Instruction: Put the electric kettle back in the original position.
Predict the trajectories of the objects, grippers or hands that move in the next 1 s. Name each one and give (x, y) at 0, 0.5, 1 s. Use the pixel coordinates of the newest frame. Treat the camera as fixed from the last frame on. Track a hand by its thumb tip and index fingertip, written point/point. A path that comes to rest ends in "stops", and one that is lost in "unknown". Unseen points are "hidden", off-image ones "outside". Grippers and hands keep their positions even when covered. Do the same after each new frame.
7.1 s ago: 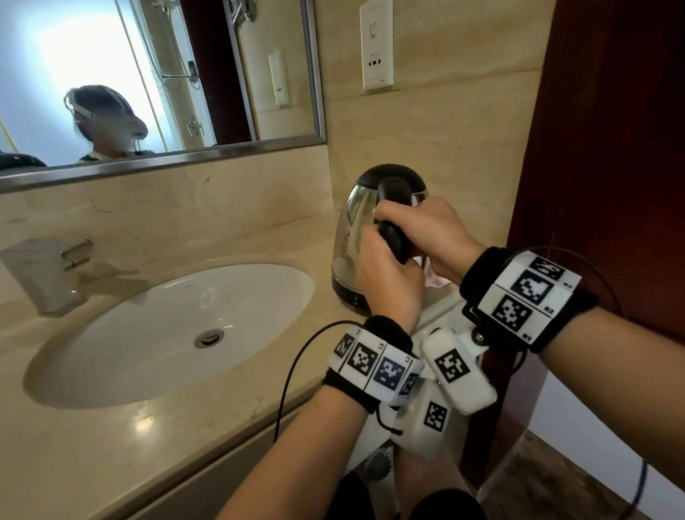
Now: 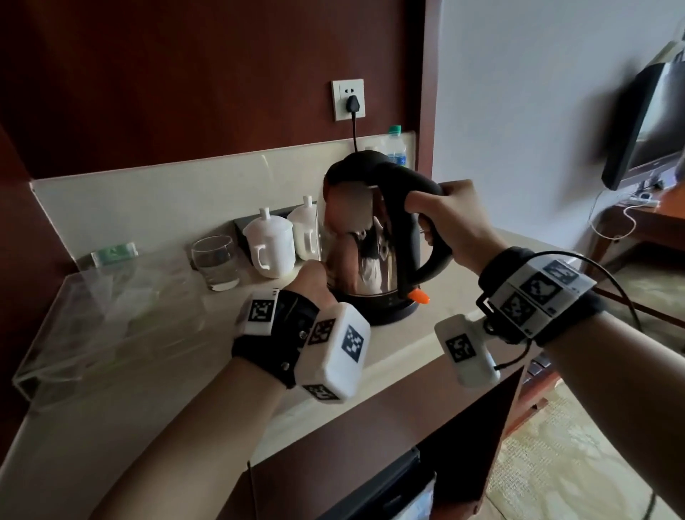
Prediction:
steel electric kettle with black handle: (375, 234) (384, 237) (389, 236)
right hand: (407, 207)/(419, 219) (414, 205)/(426, 215) (460, 216)/(448, 223)

